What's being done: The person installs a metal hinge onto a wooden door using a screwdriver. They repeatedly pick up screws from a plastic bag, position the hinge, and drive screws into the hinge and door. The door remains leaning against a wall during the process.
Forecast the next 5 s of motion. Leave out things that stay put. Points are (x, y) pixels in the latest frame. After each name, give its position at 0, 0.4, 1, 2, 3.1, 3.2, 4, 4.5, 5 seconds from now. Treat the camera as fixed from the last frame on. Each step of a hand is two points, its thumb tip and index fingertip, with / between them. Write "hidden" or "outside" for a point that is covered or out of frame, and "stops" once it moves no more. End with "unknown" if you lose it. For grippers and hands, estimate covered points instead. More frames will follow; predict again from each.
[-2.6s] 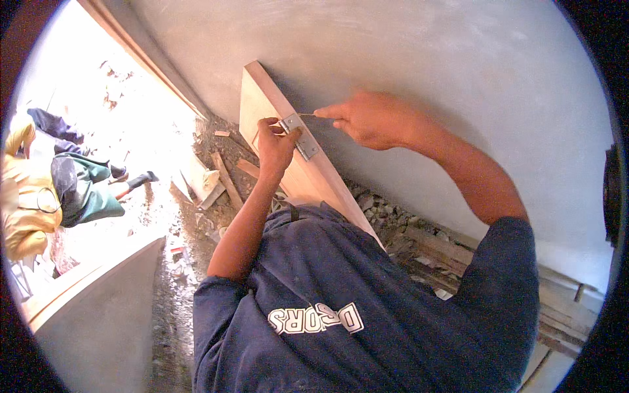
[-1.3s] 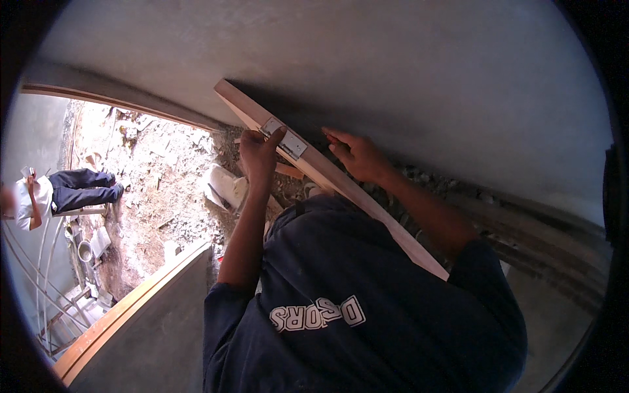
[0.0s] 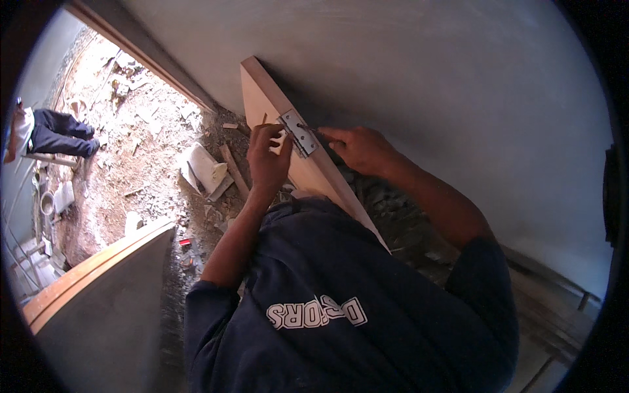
screwdriver with orange-collared handle: (320, 133) (315, 125) (309, 118) (332, 112) (312, 121) (311, 122) (355, 154) (348, 164) (337, 162)
left hand: (288, 138)/(277, 127) (296, 140)/(285, 131) (315, 126)/(309, 120) (351, 123)/(340, 99) (296, 125)/(265, 100) (288, 128)/(264, 110) (287, 129)/(269, 116) (294, 125)/(261, 107) (293, 127)/(269, 112)
right hand: (333, 146)/(324, 133) (336, 135)/(325, 128) (331, 115)/(323, 107) (331, 120)/(339, 112) (339, 122)/(334, 120) (338, 125)/(328, 122) (356, 160)/(350, 144) (350, 169)/(344, 153) (339, 171)/(334, 152)

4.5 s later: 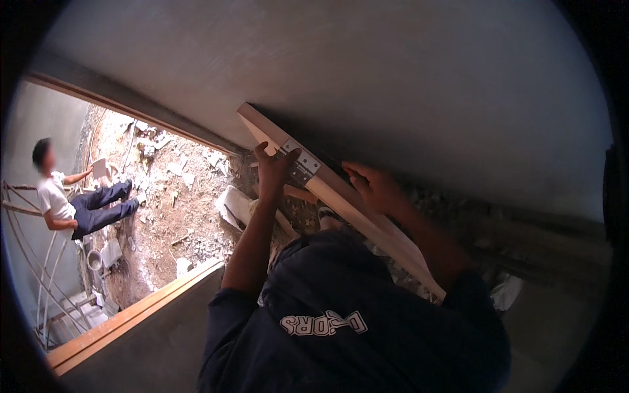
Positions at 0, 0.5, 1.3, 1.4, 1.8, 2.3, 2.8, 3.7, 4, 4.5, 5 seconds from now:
screwdriver with orange-collared handle: (352, 173) (341, 174) (287, 230) (287, 233) (266, 242) (257, 237) (252, 221) (267, 259) (258, 275) (234, 269) (246, 268)
small plastic bag of screws: (254, 209) (254, 209) (254, 209) (254, 209) (254, 209) (254, 209) (257, 207) (257, 238) (250, 254) (234, 245) (236, 237)
left hand: (298, 151)/(268, 143) (298, 153)/(277, 145) (263, 251)/(269, 255) (263, 254)/(269, 258) (258, 238)/(265, 235) (250, 232)/(257, 232) (251, 216)/(257, 218) (256, 241)/(265, 240) (248, 256)/(254, 254) (237, 245)/(243, 242) (237, 235)/(248, 234)
right hand: (354, 177)/(347, 164) (344, 181)/(337, 166) (288, 237)/(288, 228) (288, 238)/(288, 228) (264, 243)/(265, 238) (261, 208)/(263, 206) (259, 209)/(265, 204) (262, 243)/(264, 243) (256, 257)/(256, 256) (238, 257)/(243, 253) (240, 245)/(245, 238)

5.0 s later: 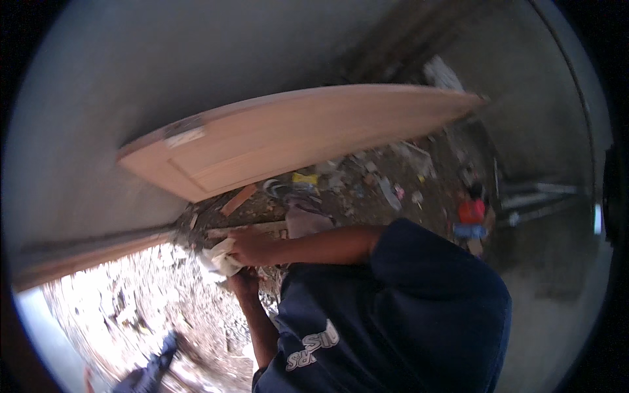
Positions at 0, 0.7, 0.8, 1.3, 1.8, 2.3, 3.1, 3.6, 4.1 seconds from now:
screwdriver with orange-collared handle: (268, 278) (278, 264) (282, 268) (306, 263) (303, 263) (251, 247) (249, 265) (279, 253) (287, 253)
left hand: (226, 261)/(233, 252) (253, 267)/(257, 257) (261, 273)/(266, 261) (297, 271)/(298, 258) (292, 274)/(293, 260) (240, 261)/(241, 247) (239, 253)/(240, 253) (260, 264)/(259, 266) (273, 264)/(270, 263)
right hand: (233, 260)/(230, 251) (246, 254)/(243, 253) (243, 252)/(241, 250) (230, 256)/(229, 254) (227, 246)/(227, 243) (224, 227)/(227, 226) (244, 250)/(247, 257) (172, 259)/(180, 262) (229, 232)/(235, 231)

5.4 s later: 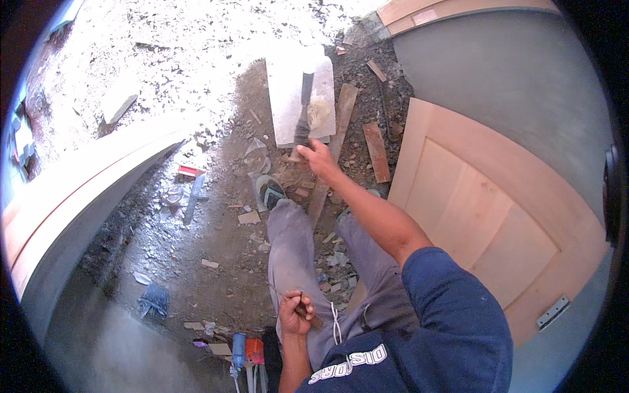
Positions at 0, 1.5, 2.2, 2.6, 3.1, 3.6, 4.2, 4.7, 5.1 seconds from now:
screwdriver with orange-collared handle: (304, 311) (302, 308) (361, 313) (508, 347) (517, 346) (520, 348) (525, 340) (530, 332) (525, 325)
chisel with dark wrapped handle: (303, 123) (319, 107) (330, 107) stops
left hand: (294, 299)/(295, 293) (293, 295)/(294, 289) (367, 296)/(369, 280) (529, 332)/(533, 316) (534, 336)/(541, 312) (542, 333)/(546, 315) (544, 318)/(548, 308) (548, 308)/(551, 298) (540, 308)/(545, 300)
right hand: (300, 145)/(301, 140) (320, 129)/(331, 117) (365, 341)/(368, 307) (482, 374)/(507, 345) (508, 363)/(518, 345) (526, 347)/(526, 339) (533, 338)/(533, 329) (532, 334)/(533, 325) (529, 326)/(530, 315)

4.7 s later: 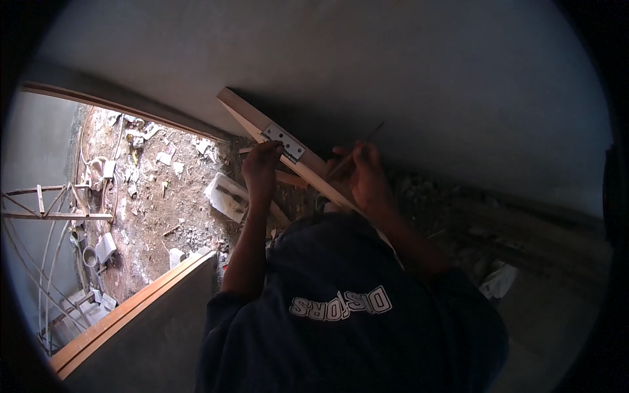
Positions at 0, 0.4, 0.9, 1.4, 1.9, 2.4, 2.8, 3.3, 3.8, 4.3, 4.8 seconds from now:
screwdriver with orange-collared handle: (354, 152) (351, 155) (350, 153) (349, 154) (348, 153) (349, 152) (348, 152) (338, 132) (311, 131) (308, 138) (336, 128)
left hand: (279, 151)/(277, 145) (289, 154)/(285, 148) (291, 157)/(287, 149) (292, 156)/(288, 149) (292, 155)/(281, 138) (293, 156)/(280, 139) (294, 155)/(275, 132) (295, 157)/(277, 132) (299, 156)/(280, 132) stops
right hand: (359, 149)/(355, 144) (356, 149)/(354, 142) (355, 149)/(352, 143) (354, 149)/(351, 143) (353, 149)/(351, 143) (353, 149)/(352, 143) (352, 149)/(351, 142) (333, 138)/(333, 127) (312, 136)/(309, 124) (311, 142)/(307, 133) (328, 134)/(330, 121)

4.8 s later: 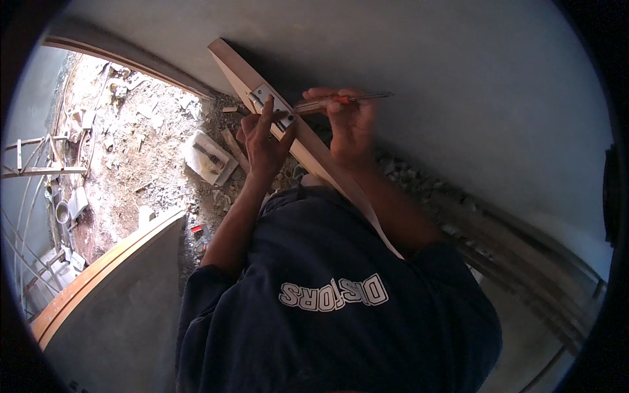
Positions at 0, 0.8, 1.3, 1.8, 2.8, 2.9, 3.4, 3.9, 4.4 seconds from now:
screwdriver with orange-collared handle: (340, 100) (341, 101) (358, 118) (364, 119) (364, 120) (364, 119) (325, 98) (305, 100) (302, 107)
left hand: (292, 126)/(271, 96) (289, 126)/(287, 116) (282, 123)/(279, 117) (279, 123)/(278, 117) (281, 124)/(279, 118) (281, 124)/(279, 119) (286, 123)/(285, 115) stops
right hand: (330, 105)/(334, 91) (334, 103)/(339, 93) (351, 118)/(355, 112) (360, 117)/(362, 112) (361, 120)/(363, 114) (360, 120)/(363, 115) (316, 106)/(320, 92) (305, 107)/(305, 98) (302, 113)/(301, 103)

